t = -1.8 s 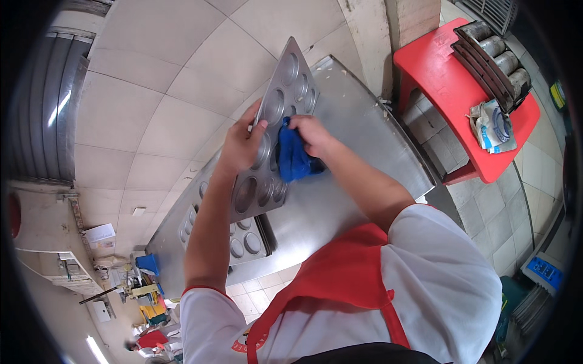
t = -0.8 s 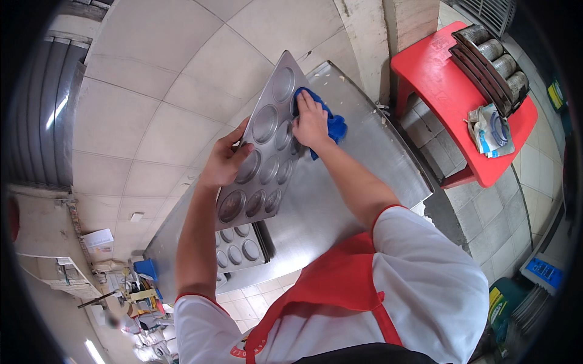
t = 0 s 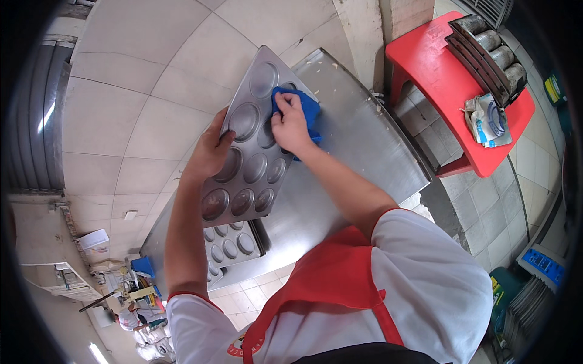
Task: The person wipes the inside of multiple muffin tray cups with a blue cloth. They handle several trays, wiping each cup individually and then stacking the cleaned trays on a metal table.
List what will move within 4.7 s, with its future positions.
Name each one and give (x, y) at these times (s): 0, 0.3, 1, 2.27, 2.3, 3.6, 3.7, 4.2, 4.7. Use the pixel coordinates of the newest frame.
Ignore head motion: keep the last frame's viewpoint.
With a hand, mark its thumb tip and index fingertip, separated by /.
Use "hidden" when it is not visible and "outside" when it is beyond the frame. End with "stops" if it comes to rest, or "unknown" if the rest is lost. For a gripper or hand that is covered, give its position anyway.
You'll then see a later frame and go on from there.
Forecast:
metal muffin tray: (258, 146) (257, 149) (260, 149) (260, 149) (261, 147) (253, 145) (253, 145) (249, 151) (247, 154)
blue cloth: (304, 113) (301, 120) (310, 122) (301, 139) (305, 139) (302, 148) (302, 148) (302, 148) (299, 140)
left hand: (232, 133)/(232, 106) (232, 133)/(230, 108) (236, 134)/(234, 108) (235, 131)/(232, 105) (235, 130)/(232, 105) (225, 131)/(221, 110) (226, 133)/(223, 111) (221, 138)/(220, 120) (212, 145)/(213, 132)
right hand: (277, 114)/(276, 95) (269, 124)/(268, 105) (285, 124)/(274, 101) (298, 125)/(300, 110) (305, 124)/(308, 112) (294, 135)/(289, 119) (294, 129)/(291, 112) (304, 138)/(300, 123) (281, 160)/(274, 139)

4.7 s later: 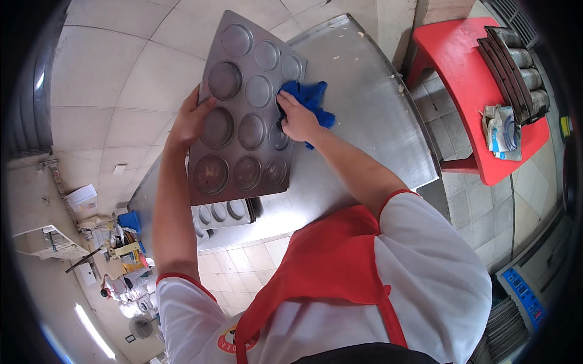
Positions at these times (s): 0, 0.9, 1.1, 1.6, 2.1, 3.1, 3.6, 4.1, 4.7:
metal muffin tray: (251, 110) (259, 104) (257, 106) (257, 110) (259, 106) (271, 108) (264, 106) stops
blue cloth: (310, 103) (319, 110) (331, 111) (332, 122) (281, 94) (298, 89) (289, 148) (292, 148) (303, 167)
left hand: (213, 96)/(216, 83) (234, 87)/(233, 68) (231, 86)/(230, 68) (230, 87)/(227, 69) (235, 88)/(235, 70) (254, 86)/(253, 62) (238, 97)/(238, 80) (238, 94)/(239, 80) (223, 96)/(224, 83)
right hand: (287, 121)/(282, 98) (326, 89)/(318, 84) (339, 96)/(335, 96) (345, 137)/(349, 135) (275, 106)/(274, 85) (293, 84)/(299, 66) (272, 146)/(267, 118) (282, 148)/(280, 129) (297, 152)/(288, 136)

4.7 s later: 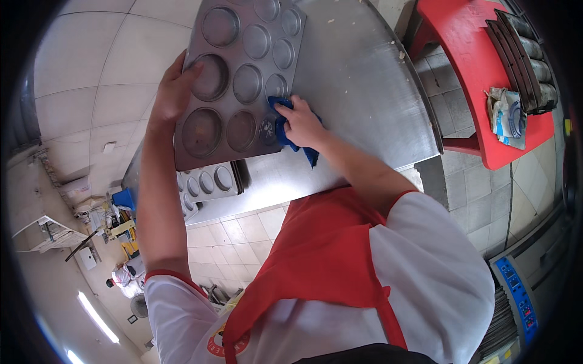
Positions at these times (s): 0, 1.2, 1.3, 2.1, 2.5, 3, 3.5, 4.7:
metal muffin tray: (248, 66) (246, 68) (246, 68) (248, 53) (248, 57) (252, 52) (255, 47) (242, 55)
blue cloth: (291, 135) (297, 131) (296, 128) (272, 126) (260, 117) (287, 148) (285, 112) (266, 138)
left hand: (200, 61)/(203, 49) (207, 62)/(211, 48) (208, 62)/(211, 48) (212, 59)/(205, 36) (212, 57)/(205, 36) (226, 49)/(221, 27) (228, 45)/(220, 22) (223, 60)/(222, 29)
right hand: (285, 119)/(276, 102) (274, 102)/(275, 102) (273, 98)/(272, 99) (272, 150)/(261, 124) (273, 142)/(261, 118) (270, 124)/(261, 111) (259, 140)/(240, 113) (247, 125)/(239, 109)

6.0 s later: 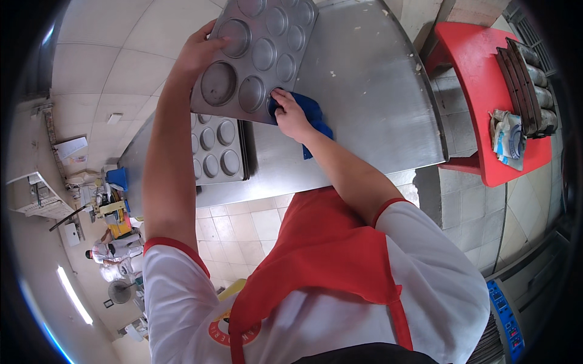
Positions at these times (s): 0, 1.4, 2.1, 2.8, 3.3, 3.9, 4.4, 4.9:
metal muffin tray: (262, 44) (261, 45) (265, 43) (280, 19) (211, 74) (183, 161) (158, 162) (158, 162)
blue cloth: (308, 115) (309, 105) (301, 130) (324, 124) (324, 124) (324, 124) (324, 124) (325, 118)
metal muffin tray: (214, 141) (214, 141) (214, 141) (214, 141) (214, 141) (214, 141) (214, 141) (198, 135)
left hand: (230, 36)/(231, 21) (228, 37)/(231, 24) (235, 35)/(239, 19) (235, 38)/(235, 6) (159, 132)/(149, 111) (158, 218)/(161, 211) (175, 209)/(176, 205) (197, 147)/(194, 142)
right hand: (280, 109)/(274, 93) (288, 121)/(281, 103) (283, 103)/(278, 103) (298, 38)/(318, 12) (281, 47)/(289, 33) (197, 142)/(212, 129) (183, 171)/(183, 159) (280, 133)/(290, 124)

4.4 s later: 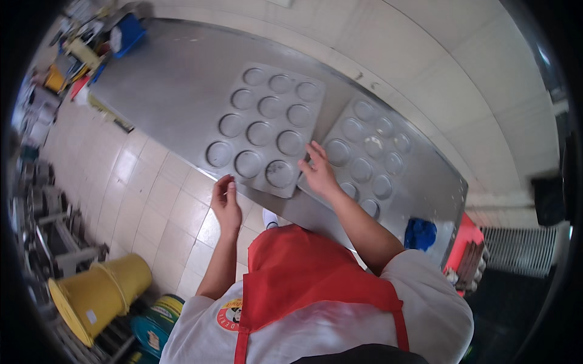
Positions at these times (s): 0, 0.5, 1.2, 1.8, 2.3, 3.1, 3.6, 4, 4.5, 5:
blue cloth: (420, 234) (425, 232) (431, 228) (430, 175) (411, 214) (424, 195) (437, 211) (442, 242) (426, 205) (422, 232)
metal muffin tray: (366, 159) (359, 161) (376, 161) (363, 169) (306, 184) (324, 202) (411, 205) (420, 213) stops
left hand: (231, 182)/(231, 176) (322, 149)/(319, 139) (326, 139)/(320, 121) (261, 196)/(224, 167) (213, 243)/(190, 223) (241, 256)/(221, 238) (360, 220)/(347, 202) (391, 210)/(387, 199) (392, 214)/(393, 201) (394, 213)/(394, 199)
right hand: (301, 160)/(306, 145) (408, 222)/(413, 222) (434, 245)/(441, 234) (425, 181)/(428, 171) (416, 229)/(416, 220) (424, 210)/(426, 201) (439, 226)/(442, 216) (444, 247)/(453, 237) (425, 217)/(430, 207) (423, 239)/(427, 229)

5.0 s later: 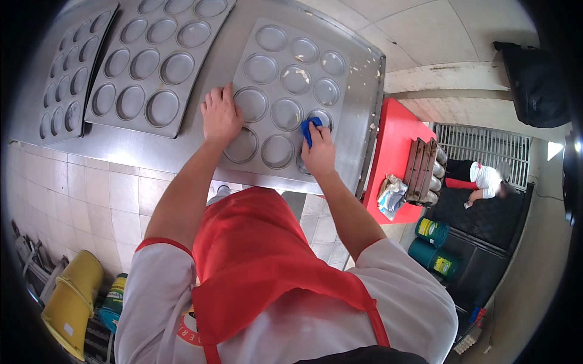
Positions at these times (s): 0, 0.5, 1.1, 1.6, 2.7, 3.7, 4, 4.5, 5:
blue cloth: (311, 127) (309, 146) (286, 133) (341, 150) (324, 120) (289, 67) (308, 57) (310, 43) (264, 52)
left hand: (234, 105)/(229, 85) (236, 104)/(233, 83) (231, 103)/(228, 83) (258, 108)/(260, 80) unknown
right hand: (305, 137)/(310, 120) (296, 157)/(299, 145) (293, 140)/(298, 133) (327, 160)/(343, 146) (310, 134)/(312, 118) (290, 67)/(295, 59) (312, 61)/(314, 54) (312, 56)/(314, 49) (269, 60)/(272, 50)

